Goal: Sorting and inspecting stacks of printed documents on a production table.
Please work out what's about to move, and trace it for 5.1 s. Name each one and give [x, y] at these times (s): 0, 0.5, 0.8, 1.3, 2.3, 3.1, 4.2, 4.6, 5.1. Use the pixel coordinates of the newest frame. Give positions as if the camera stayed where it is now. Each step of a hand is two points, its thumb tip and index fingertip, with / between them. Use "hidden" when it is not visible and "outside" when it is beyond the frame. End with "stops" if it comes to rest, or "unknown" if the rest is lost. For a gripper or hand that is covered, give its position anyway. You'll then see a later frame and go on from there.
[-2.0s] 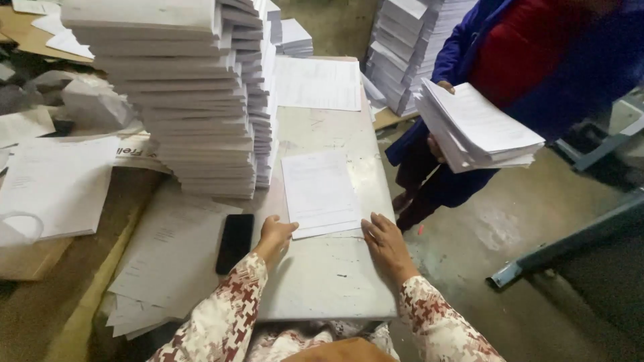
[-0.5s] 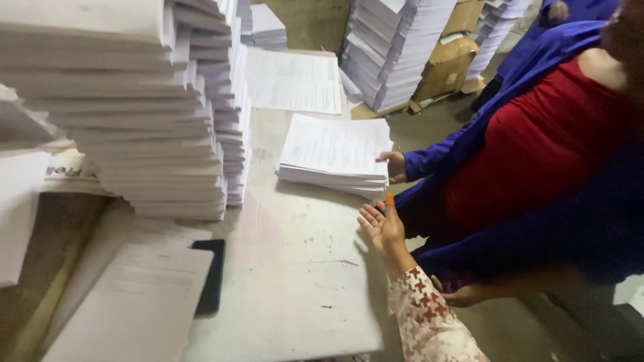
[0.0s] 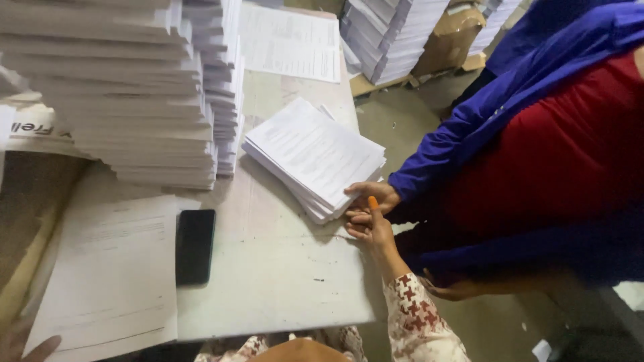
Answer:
folded printed paper booklet: [315, 151] [315, 151] [308, 161] [313, 187] [309, 258] [320, 260] [350, 284] [340, 278] [353, 232]
right hand: [372, 197]/[355, 217] [368, 191]/[374, 184] [364, 167]/[374, 157] [371, 212]/[378, 204] [369, 303]/[372, 292] [382, 302]/[388, 289] [416, 296]/[424, 290] [405, 274]/[390, 262] [417, 220]/[428, 216]

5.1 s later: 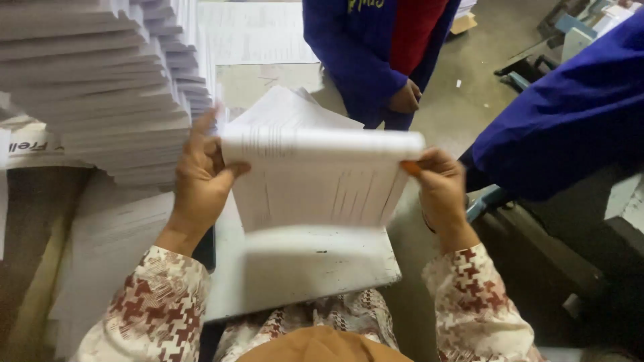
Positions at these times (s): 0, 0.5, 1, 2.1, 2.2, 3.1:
folded printed paper booklet: [320, 166] [310, 279] [306, 248] [301, 246] [298, 247] [300, 269]
left hand: [252, 173]/[222, 120] [258, 296]/[251, 263] [255, 289]/[240, 279] [246, 319]/[274, 291] [237, 322]/[266, 292] [247, 329]/[256, 301]
right hand: [405, 170]/[415, 163] [379, 279]/[371, 278] [369, 277]/[370, 269] [336, 317]/[329, 282] [352, 311]/[347, 278] [343, 273]/[351, 244]

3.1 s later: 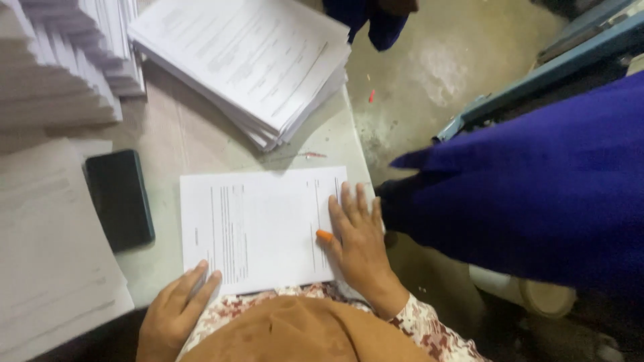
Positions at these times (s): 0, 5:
folded printed paper booklet: [267, 231] [522, 106]
right hand: [319, 232]/[329, 197] [514, 185]/[517, 183]

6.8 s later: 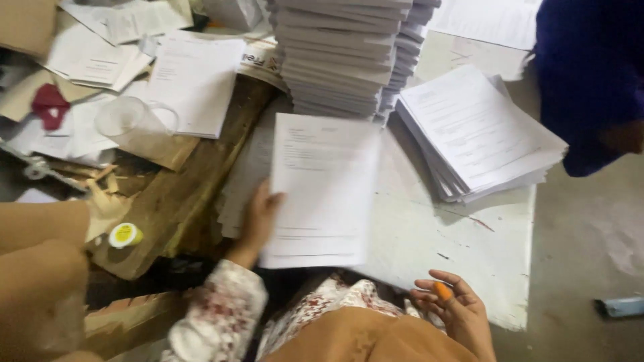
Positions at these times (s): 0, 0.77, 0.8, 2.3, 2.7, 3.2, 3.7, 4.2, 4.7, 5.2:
folded printed paper booklet: [320, 191] [283, 194] [284, 193] [291, 186] stops
folded printed paper booklet: [481, 128] [471, 130] [471, 129] [459, 215] [451, 225] [467, 241] [478, 231] [496, 192] [470, 218] [428, 281]
left hand: [281, 195]/[276, 182] [260, 196]/[250, 173] [264, 197]/[254, 173] [377, 216]/[384, 193] [371, 208]/[381, 223] [386, 245]/[395, 226] [404, 212]/[406, 199] [423, 175]/[444, 138] [386, 215]/[371, 164] [368, 274]/[370, 264]
right hand: [439, 288]/[431, 277] [488, 175]/[511, 184] [487, 177]/[511, 184] [503, 282]/[509, 271] [512, 283]/[519, 275] [584, 304]/[543, 277] [549, 266]/[536, 260] outside/[607, 216] [576, 290]/[564, 279] [499, 314]/[490, 310]

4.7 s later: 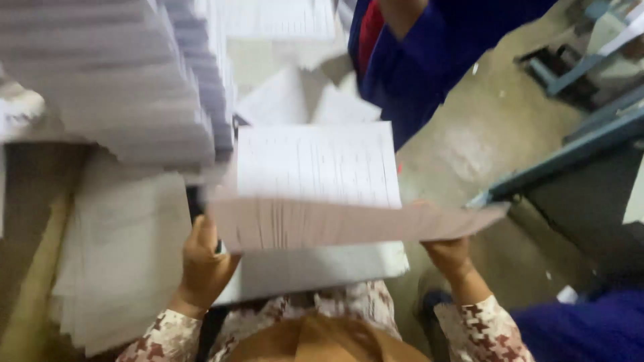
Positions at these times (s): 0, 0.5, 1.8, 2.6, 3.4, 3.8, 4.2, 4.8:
folded printed paper booklet: [320, 206] [321, 274] [312, 279] stops
folded printed paper booklet: [305, 101] [305, 101] [330, 125] [303, 191] [329, 246] [340, 213] [323, 211] [315, 231]
left hand: [253, 234]/[213, 191] [267, 294]/[266, 282] [277, 275]/[282, 252] [249, 230]/[247, 214] [216, 217]/[217, 218] [229, 215]/[243, 205] [266, 240]/[289, 237] [262, 272]/[260, 251]
right hand: [412, 230]/[405, 224] [383, 269]/[377, 270] [373, 167]/[385, 159] [401, 223]/[413, 203] [419, 222]/[432, 196] [409, 210]/[433, 215] [392, 210]/[393, 210] [377, 267]/[365, 242]

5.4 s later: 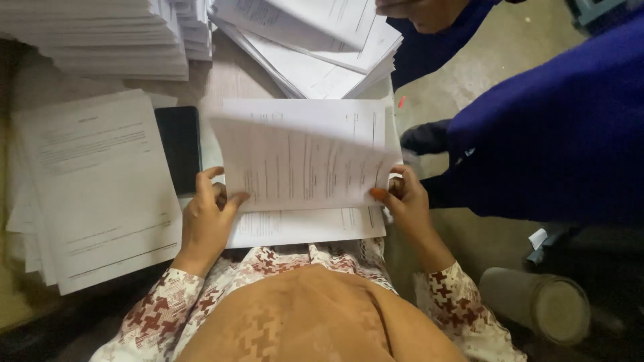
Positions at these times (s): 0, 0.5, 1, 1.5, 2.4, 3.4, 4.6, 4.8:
folded printed paper booklet: [307, 161] [306, 150] [301, 150] [293, 153] [297, 159] [290, 212] stops
folded printed paper booklet: hidden [305, 31] [305, 31] [305, 31] [305, 31] outside [337, 115] [331, 117]
left hand: [245, 197]/[221, 175] [246, 196]/[228, 177] [284, 221]/[295, 210] [240, 226]/[246, 215] [252, 217]/[256, 213] [245, 243]/[251, 235] [245, 177]/[229, 142] [243, 174]/[236, 172]
right hand: [377, 189]/[387, 170] [368, 193]/[381, 176] [336, 214]/[337, 205] [371, 220]/[364, 209] [371, 209]/[364, 205] [357, 53]/[379, 58] [419, 178]/[442, 151] [424, 172]/[449, 143]

